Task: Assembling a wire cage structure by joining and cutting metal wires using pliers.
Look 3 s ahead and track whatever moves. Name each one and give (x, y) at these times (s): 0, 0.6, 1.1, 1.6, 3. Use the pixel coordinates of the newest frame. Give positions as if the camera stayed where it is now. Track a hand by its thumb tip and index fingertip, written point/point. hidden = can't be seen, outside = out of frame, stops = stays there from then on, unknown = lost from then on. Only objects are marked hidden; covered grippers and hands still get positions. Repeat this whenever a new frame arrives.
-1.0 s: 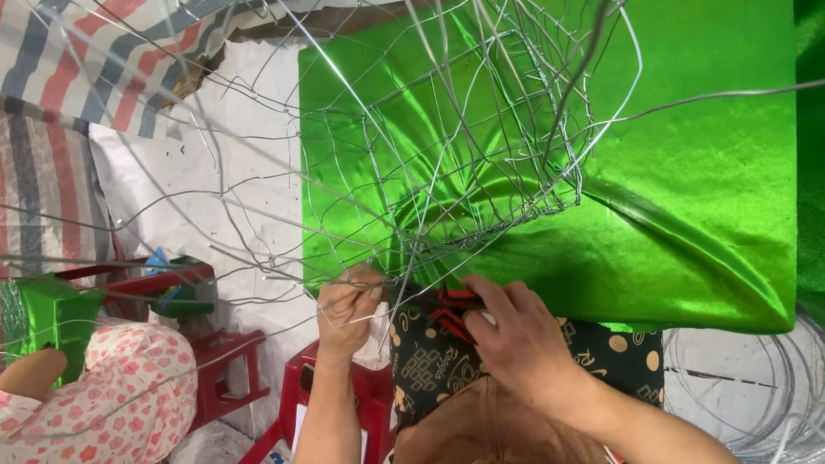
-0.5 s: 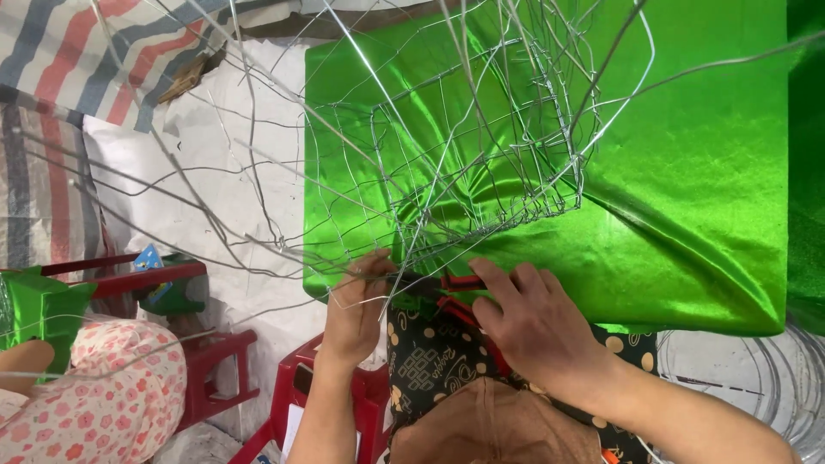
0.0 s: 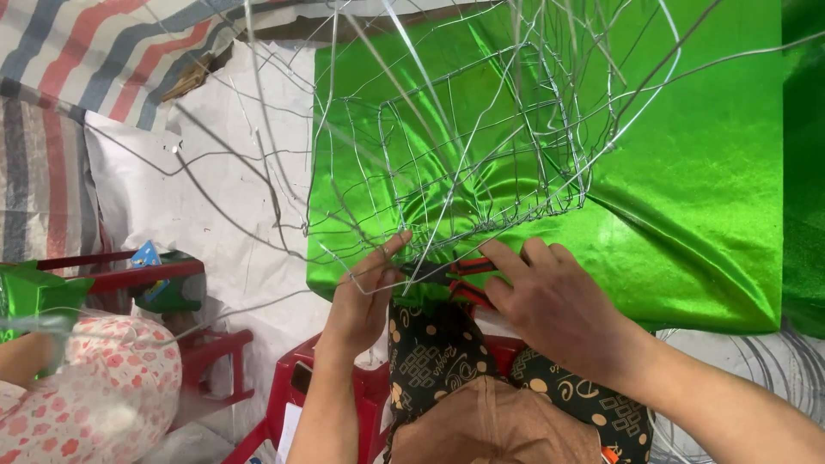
wire cage frame: (458, 135) (452, 139) (436, 145) (431, 145) (450, 148)
left hand: (395, 273)/(405, 236) (394, 268)/(392, 289) (403, 261)/(421, 264) (406, 263)/(402, 289) (424, 263)/(424, 277)
right hand: (499, 292)/(512, 291) (539, 288)/(522, 295) (510, 313)/(506, 305) (488, 331)/(476, 297) (500, 334)/(479, 301)

